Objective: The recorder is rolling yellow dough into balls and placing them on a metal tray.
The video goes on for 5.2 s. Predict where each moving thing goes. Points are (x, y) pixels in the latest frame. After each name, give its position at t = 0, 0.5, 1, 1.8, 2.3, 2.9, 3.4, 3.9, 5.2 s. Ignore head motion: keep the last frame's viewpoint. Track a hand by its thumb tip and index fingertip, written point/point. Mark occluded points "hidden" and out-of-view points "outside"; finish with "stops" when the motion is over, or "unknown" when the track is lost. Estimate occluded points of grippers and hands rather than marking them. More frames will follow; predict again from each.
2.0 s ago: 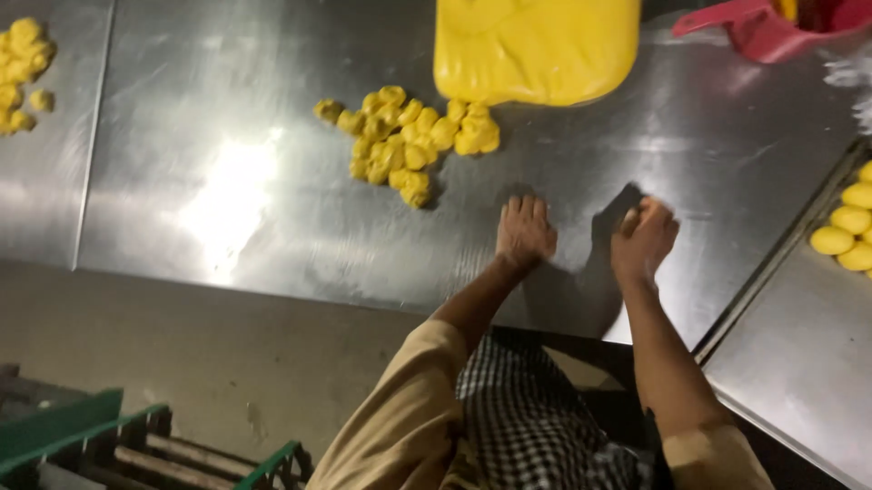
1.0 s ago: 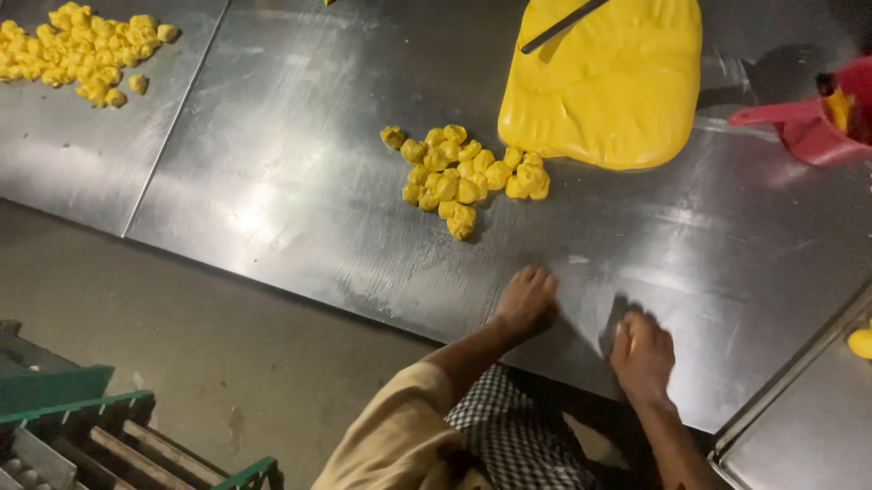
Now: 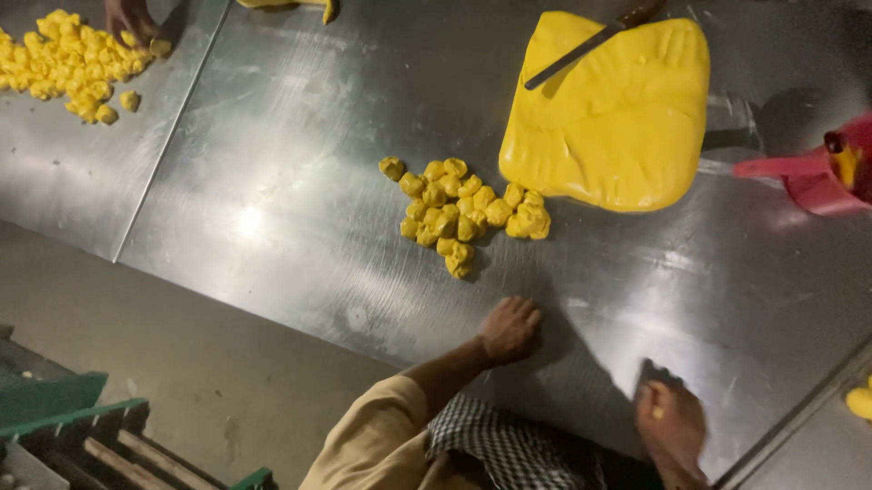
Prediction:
yellow dough ball: hidden hidden hidden (740, 381) (834, 419) (838, 413) (841, 420) stops
yellow dough ball: (658, 410) hidden hidden (793, 469) outside (870, 442) outside (868, 444) (868, 444)
left hand: (543, 337)/(542, 315) (604, 285)/(602, 266) (571, 307)/(571, 293) (727, 379)/(743, 369) (803, 417)/(834, 401) (818, 410)/(830, 381) (783, 407)/(790, 369) (479, 257)/(454, 233) (588, 271)/(575, 261)
right hand: (643, 387)/(650, 383) (735, 325)/(742, 329) (710, 367)/(726, 370) (776, 471)/(820, 462) outside (854, 444)/outside (855, 449)/outside (708, 421)/(715, 413) (684, 300)/(699, 300)

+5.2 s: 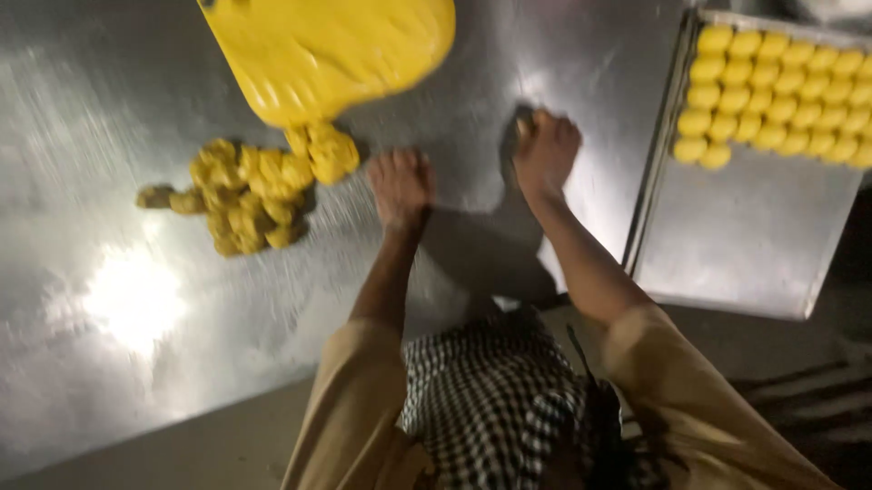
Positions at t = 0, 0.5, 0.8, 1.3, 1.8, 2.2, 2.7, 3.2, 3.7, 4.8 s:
yellow dough ball: (523, 127) (550, 232) (552, 219) (555, 199) (558, 178) (552, 172) (543, 165) (546, 146) (549, 127) hidden
left hand: (428, 167)/(412, 165) (398, 278)/(384, 265) (385, 219)/(377, 203) (411, 250)/(406, 245) (381, 223)/(373, 209) (419, 218)/(414, 209) (389, 201)/(383, 188) (420, 244)/(416, 235) (409, 173)/(395, 167) (430, 190)/(419, 180)
right hand: (523, 133)/(534, 126) (544, 244)/(544, 233) (541, 172)/(542, 165) (544, 186)/(543, 186) (553, 179)/(556, 173) (526, 190)/(532, 174) (543, 166)/(555, 158) (521, 216)/(526, 199) (541, 134)/(544, 131) (521, 143)/(529, 141)

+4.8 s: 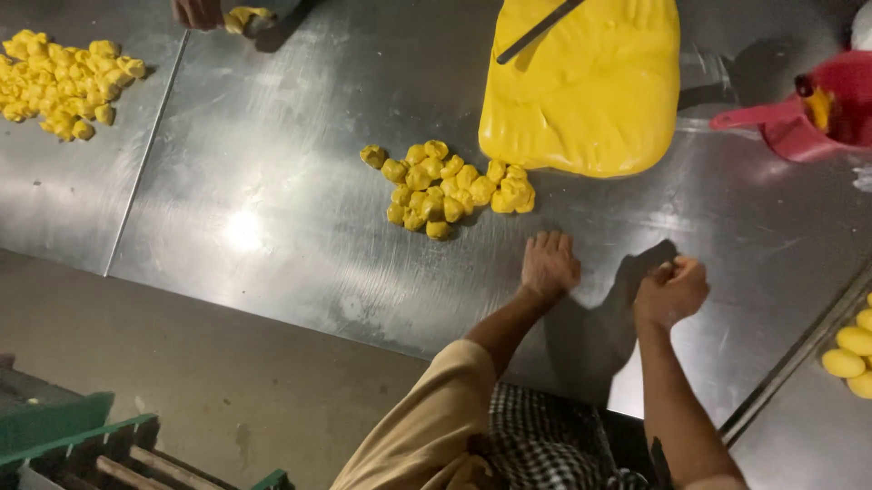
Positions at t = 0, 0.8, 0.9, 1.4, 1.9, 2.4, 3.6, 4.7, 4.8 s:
yellow dough ball: hidden hidden hidden hidden (688, 292) outside outside outside outside
yellow dough ball: hidden hidden hidden hidden hidden hidden hidden (595, 348) (615, 348)
left hand: (569, 258)/(566, 246) (597, 248)/(593, 233) (592, 275)/(591, 254) (562, 260)/(561, 249) (582, 263)/(578, 250) (860, 414)/outside (632, 333)/(626, 310) (559, 350)/(577, 327) (560, 360)/(583, 333)
right hand: (667, 265)/(676, 267) (703, 263)/(711, 263) (679, 269)/(688, 269) (708, 296)/(711, 300) (685, 304)/(691, 281) outside outside (602, 363)/(594, 332) (618, 363)/(616, 336)

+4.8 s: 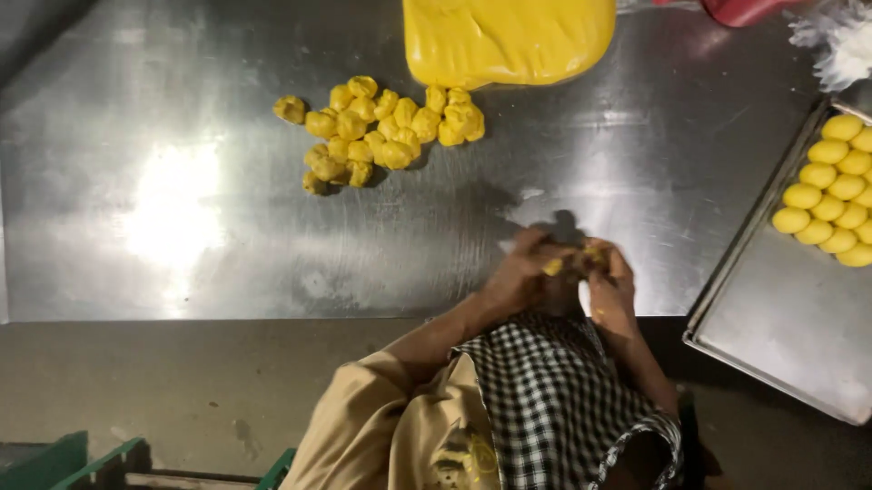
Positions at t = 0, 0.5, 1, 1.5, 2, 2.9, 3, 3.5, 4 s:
yellow dough ball: (593, 253) (647, 196) (639, 195) (631, 195) hidden hidden hidden hidden hidden
left hand: (541, 279)/(558, 246) (493, 206)/(479, 194) (530, 209)/(520, 200) (504, 174)/(496, 155) (511, 273)/(509, 248) (491, 258)/(486, 242) (468, 248)/(459, 233) (531, 176)/(525, 164) (467, 225)/(461, 209)
right hand: (598, 266)/(591, 241) (642, 191)/(653, 184) (604, 211)/(609, 204) (630, 199)/(636, 186) (579, 266)/(578, 257) (592, 259)/(595, 249) (613, 250)/(616, 238) (616, 152)/(629, 144) (629, 232)/(633, 221)

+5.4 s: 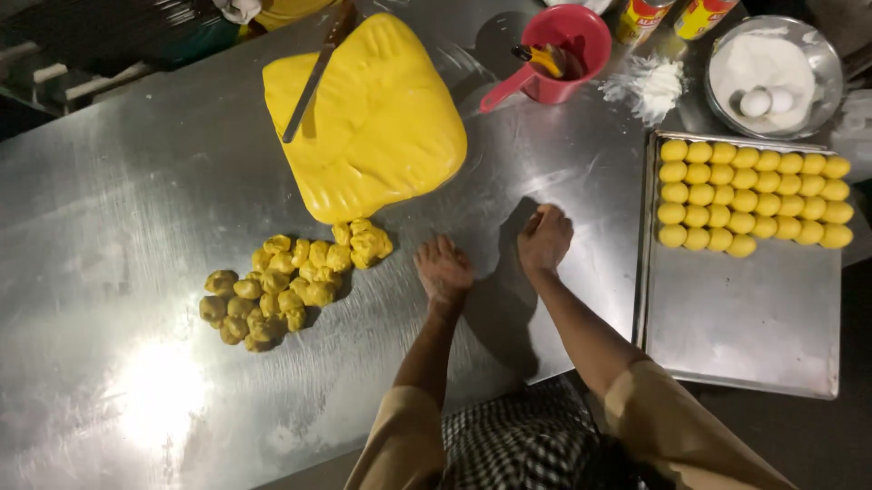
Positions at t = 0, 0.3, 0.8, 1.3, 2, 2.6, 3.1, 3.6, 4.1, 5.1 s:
yellow dough ball: hidden hidden hidden hidden hidden hidden (749, 271) (765, 247) stops
yellow dough ball: hidden hidden hidden hidden hidden hidden (733, 370) (822, 301) (775, 240) (792, 247)
left hand: (455, 254)/(445, 245) (437, 299)/(429, 290) (466, 228)/(458, 224) (437, 302)/(428, 293) (445, 326)/(437, 318) (464, 280)/(454, 268) (736, 279)/(752, 251) (750, 263)/(768, 231) (562, 336)/(547, 324) (350, 279)/(328, 264)
right hand: (535, 219)/(539, 213) (544, 281)/(546, 271) (540, 210)/(544, 198) (564, 296)/(564, 286) (561, 309)/(561, 298) (530, 260)/(536, 245) (703, 383)/(719, 349) (788, 317)/(809, 293) (760, 249)/(773, 232) (667, 308)/(673, 299)

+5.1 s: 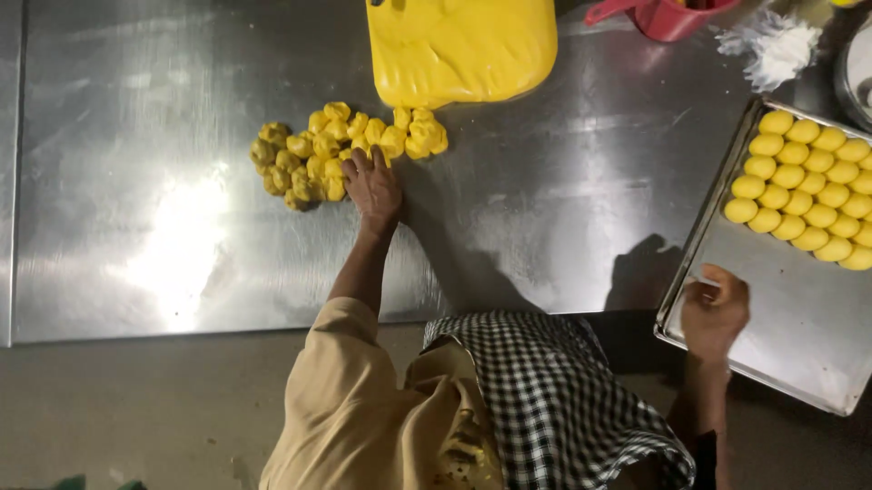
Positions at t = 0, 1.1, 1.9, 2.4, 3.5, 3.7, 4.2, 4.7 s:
yellow dough ball: (380, 155) (592, 214) (572, 235) (552, 156) (578, 217) (583, 227) (595, 211) (608, 193)
left hand: (390, 170)/(374, 148) (447, 218)/(447, 200) (435, 253)/(430, 240) (491, 191)/(483, 182) (475, 268)/(469, 256) (451, 244)/(442, 232) (497, 209)/(491, 204) (463, 209)/(452, 199)
right hand: (695, 280)/(706, 273) (587, 219)/(593, 203) (570, 248)/(573, 235) (553, 170)/(555, 161) (558, 265)/(563, 250) (581, 239)/(585, 228) (562, 187)/(567, 180) (598, 203)/(603, 195)

